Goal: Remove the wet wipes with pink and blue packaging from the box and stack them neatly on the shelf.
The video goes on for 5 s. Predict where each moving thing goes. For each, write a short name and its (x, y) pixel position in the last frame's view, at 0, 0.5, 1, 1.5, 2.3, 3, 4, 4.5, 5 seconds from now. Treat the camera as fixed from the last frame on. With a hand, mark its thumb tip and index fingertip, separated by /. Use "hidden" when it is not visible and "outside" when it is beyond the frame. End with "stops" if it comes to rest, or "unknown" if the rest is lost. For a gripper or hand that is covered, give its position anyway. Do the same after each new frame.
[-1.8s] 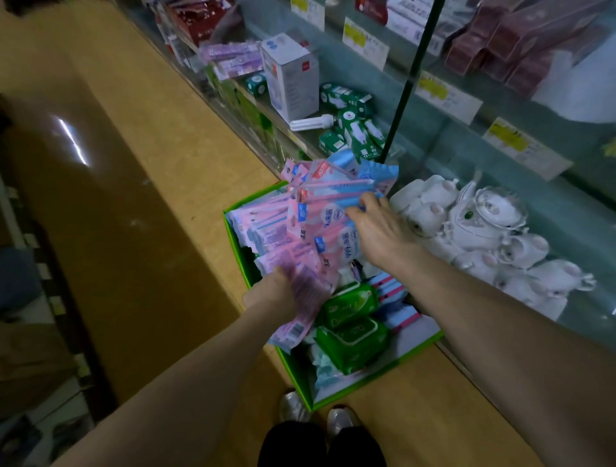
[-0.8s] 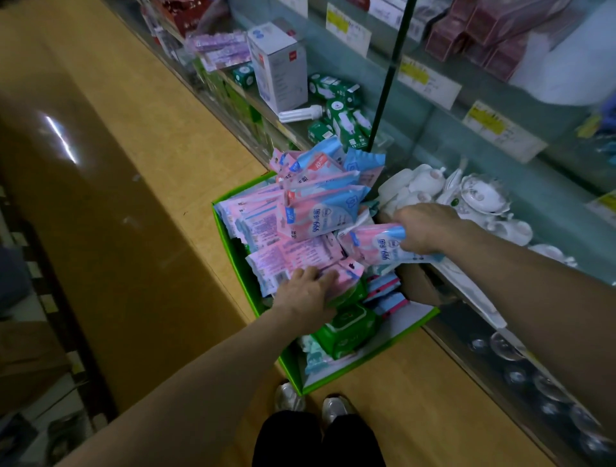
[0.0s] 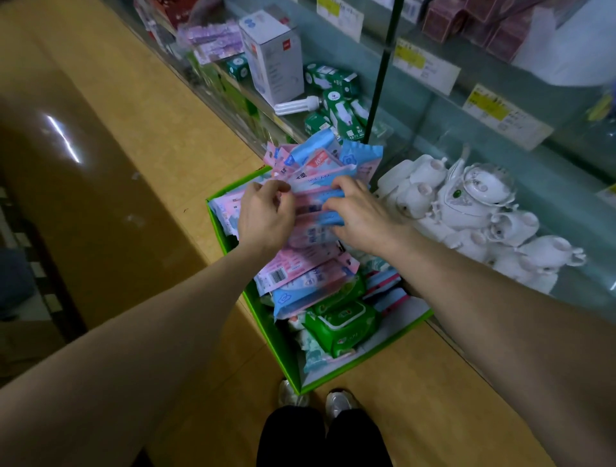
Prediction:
pair of pink and blue wet wipe packs: (310, 220) (307, 214) (320, 217) (317, 217) (295, 199) (96, 51) hidden hidden hidden
left hand: (288, 191)/(287, 185) (300, 224)/(288, 195) (304, 212)/(304, 189) (319, 234)/(312, 197) (282, 185)/(283, 193) (5, 16)/(25, 70) unknown
right hand: (331, 224)/(324, 204) (338, 215)/(328, 183) (358, 242)/(359, 226) (337, 230)/(328, 208) (315, 160)/(321, 176) outside unknown

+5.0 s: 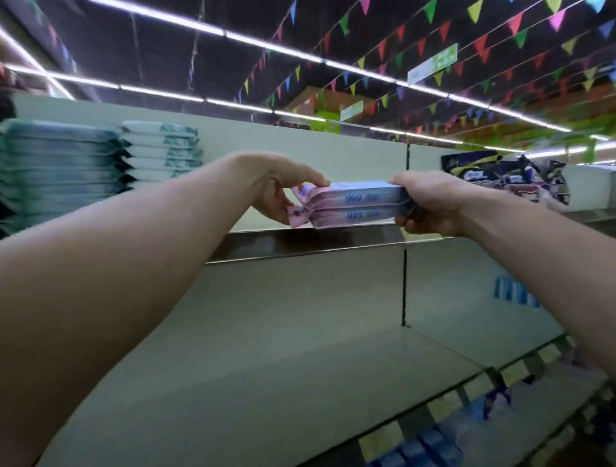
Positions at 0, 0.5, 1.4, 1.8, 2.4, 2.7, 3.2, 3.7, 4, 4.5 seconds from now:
pair of pink and blue wet wipe packs: (350, 205) (289, 202) (272, 219) (260, 220) (249, 219) stops
left hand: (326, 194)/(310, 203) (269, 196)/(254, 204) (269, 207)/(253, 195) (239, 229)/(243, 219) (229, 226)/(227, 214) (229, 213)/(225, 216) (234, 216)/(227, 214) (257, 209)/(252, 199) (301, 203)/(296, 188) (456, 221)/(457, 203)
right hand: (392, 185)/(389, 199) (315, 187)/(314, 200) (294, 219)/(287, 216) (290, 227)/(277, 217) (270, 223)/(263, 208) (272, 212)/(270, 211) (268, 219)/(269, 212) (281, 216)/(276, 206) (320, 203)/(319, 193) (491, 227)/(494, 216)

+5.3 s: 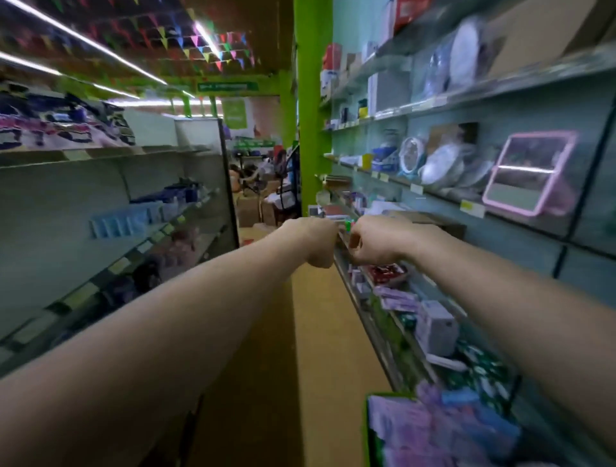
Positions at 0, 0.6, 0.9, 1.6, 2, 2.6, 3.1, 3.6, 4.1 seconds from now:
pink and blue wet wipe pack: (419, 454) (419, 454) (419, 454) outside outside outside outside (433, 417) (425, 342)
pink and blue wet wipe pack: hidden outside outside outside outside outside outside (433, 402) (428, 324)
left hand: (328, 257)/(329, 241) (494, 369)/(488, 353) (491, 415)/(486, 398) (418, 465)/(418, 456) outside/(409, 460) outside outside (425, 420)/(422, 408) (417, 345)/(406, 322)
right hand: (353, 257)/(366, 258) (517, 372)/(531, 373) (522, 423)/(517, 417) outside outside outside outside (447, 420)/(440, 398) (437, 343)/(434, 329)

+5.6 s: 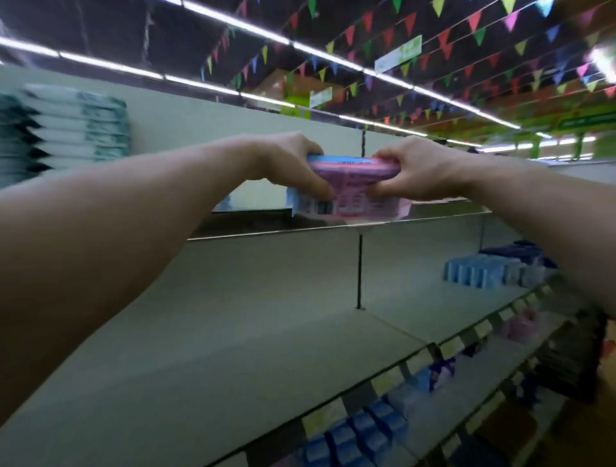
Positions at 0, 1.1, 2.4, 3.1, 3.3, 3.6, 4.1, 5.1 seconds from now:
pink and blue wet wipe pack: (350, 193) (248, 193) (262, 208) stops
pink and blue wet wipe pack: (350, 162) (242, 173) (237, 187) (244, 176) (244, 188) (247, 187) (265, 145) (254, 198)
left hand: (335, 193)/(329, 175) (238, 171)/(233, 189) (231, 184)/(231, 185) (220, 163)/(225, 175) (221, 180)/(221, 189) (214, 178)/(224, 187) (238, 118)/(251, 156) (246, 185)/(237, 194)
right hand: (367, 188)/(364, 175) (258, 184)/(258, 174) (266, 202)/(266, 200) (273, 191)/(276, 180) (279, 196)/(264, 183) (262, 188)/(251, 174) (265, 141)/(265, 132) (271, 188)/(281, 203)

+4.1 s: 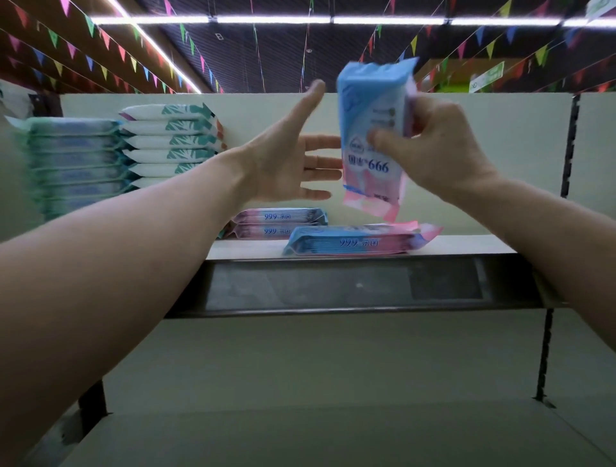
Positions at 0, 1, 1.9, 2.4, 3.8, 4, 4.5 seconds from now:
pink and blue wet wipe pack: (358, 240) (358, 240) (358, 243) (343, 227) (274, 196) stops
pink and blue wet wipe pack: (374, 138) (358, 220) (359, 220) (343, 204) (275, 182) stops
left hand: (328, 99)/(353, 158) (341, 201)/(331, 215) (339, 225)/(299, 232) (327, 202)/(304, 209) (267, 196)/(265, 193) (269, 193)/(268, 192) (265, 193)/(271, 187)
right hand: (371, 130)/(373, 115) (380, 205)/(398, 229) (370, 204)/(377, 229) (369, 201)/(368, 207) (301, 203)/(298, 184) (291, 197)/(302, 178) (294, 211)/(299, 209)

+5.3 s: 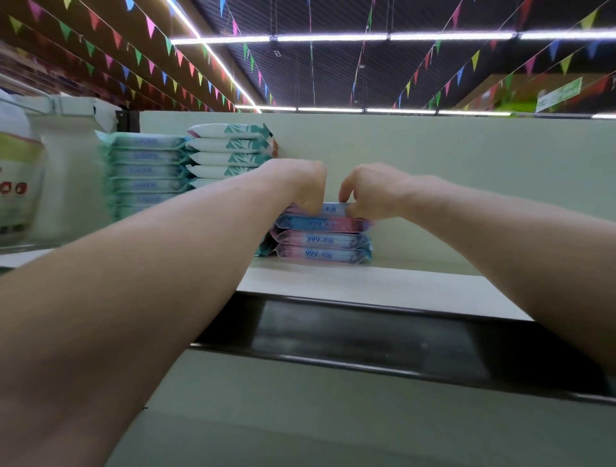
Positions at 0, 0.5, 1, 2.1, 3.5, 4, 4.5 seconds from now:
left hand: (308, 203)/(311, 199) (391, 227)/(396, 212) outside unknown
right hand: (352, 207)/(340, 207) (442, 237)/(424, 232) unknown

